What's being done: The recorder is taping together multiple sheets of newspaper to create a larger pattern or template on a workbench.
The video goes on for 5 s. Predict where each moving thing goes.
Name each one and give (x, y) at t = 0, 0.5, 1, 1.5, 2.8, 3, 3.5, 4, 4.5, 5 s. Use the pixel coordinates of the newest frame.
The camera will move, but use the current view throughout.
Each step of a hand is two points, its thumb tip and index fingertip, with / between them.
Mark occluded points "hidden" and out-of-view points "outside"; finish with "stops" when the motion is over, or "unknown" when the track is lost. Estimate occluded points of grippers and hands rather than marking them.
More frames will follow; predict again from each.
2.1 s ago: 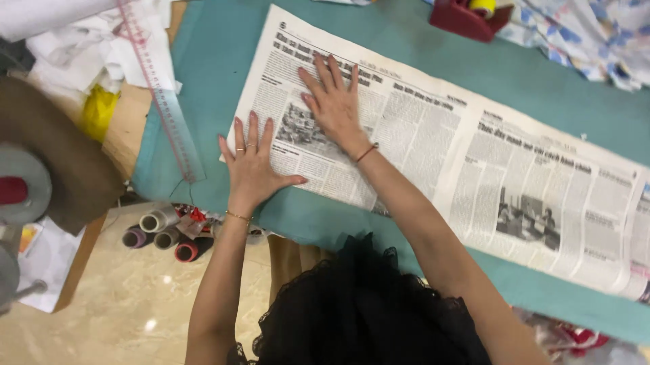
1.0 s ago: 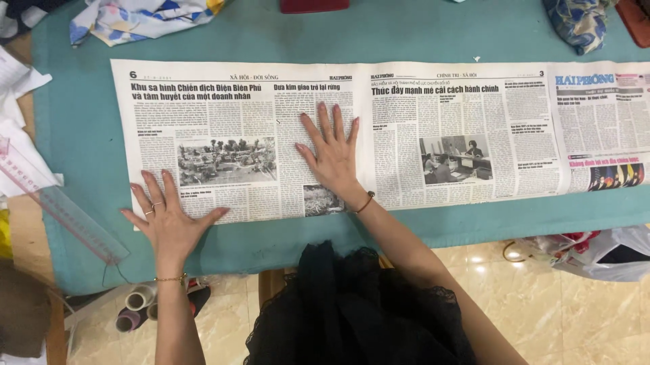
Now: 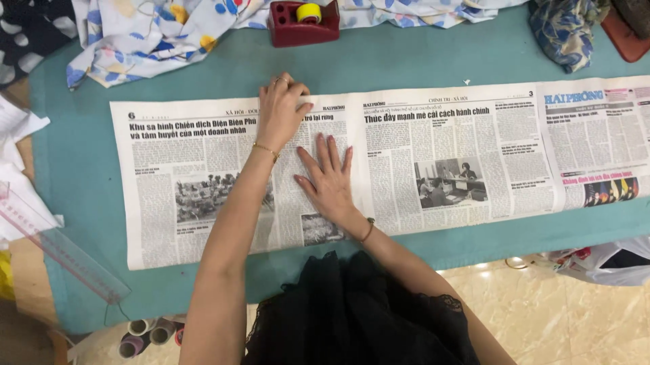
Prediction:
long folded newspaper strip: (457, 157) (448, 158) (449, 157) (448, 164) (443, 162) (439, 169) (429, 179) (432, 178) (447, 169) (451, 162)
left hand: (311, 107)/(306, 94) (312, 110)/(301, 114) (311, 108)/(303, 110) (310, 106)/(300, 98) (299, 109)/(292, 101) (268, 128)/(242, 104) (158, 162)/(121, 150) (244, 228)/(213, 209) (266, 235)/(209, 206) (270, 230)/(211, 200)
right hand: (297, 177)/(300, 147) (307, 160)/(315, 131) (308, 160)/(316, 130) (308, 159)/(316, 131) (308, 159)/(312, 131) (305, 164)/(309, 135) (304, 171)/(306, 145) (305, 164)/(309, 138) (275, 200)/(269, 174) (314, 224)/(328, 184)

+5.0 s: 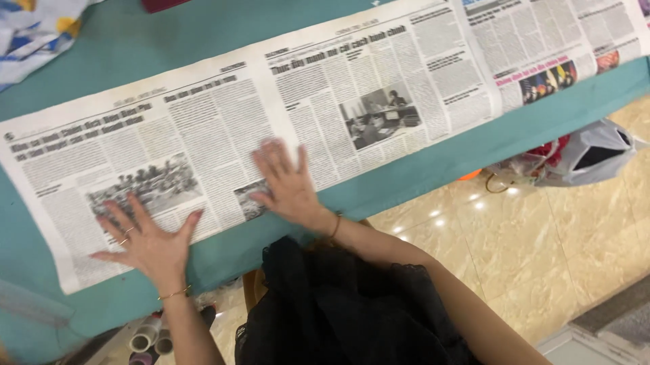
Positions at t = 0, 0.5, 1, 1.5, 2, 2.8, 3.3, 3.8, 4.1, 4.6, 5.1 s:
long folded newspaper strip: (378, 93) (371, 89) (360, 98) (352, 91) (343, 96) (311, 127) (302, 121) (287, 133) (285, 134) (284, 120) (299, 120)
left hand: (200, 212)/(129, 196) (163, 207)/(109, 205) (84, 250)/(55, 247) (339, 151)/(323, 122) (328, 152)/(312, 127) (373, 80)/(367, 61) (366, 79)/(349, 55) (357, 29)/(348, 28) (348, 33)/(339, 40) (352, 32)/(343, 24) (379, 135)/(359, 109)
right hand: (249, 195)/(254, 150) (364, 137)/(376, 101) (361, 147)/(373, 112) (361, 142)/(369, 106) (390, 124)/(390, 92) (358, 163)/(360, 129) (414, 135)/(423, 101) (416, 139)/(427, 106) (410, 141)/(421, 106) (395, 139)/(405, 105) (404, 135)/(410, 101)

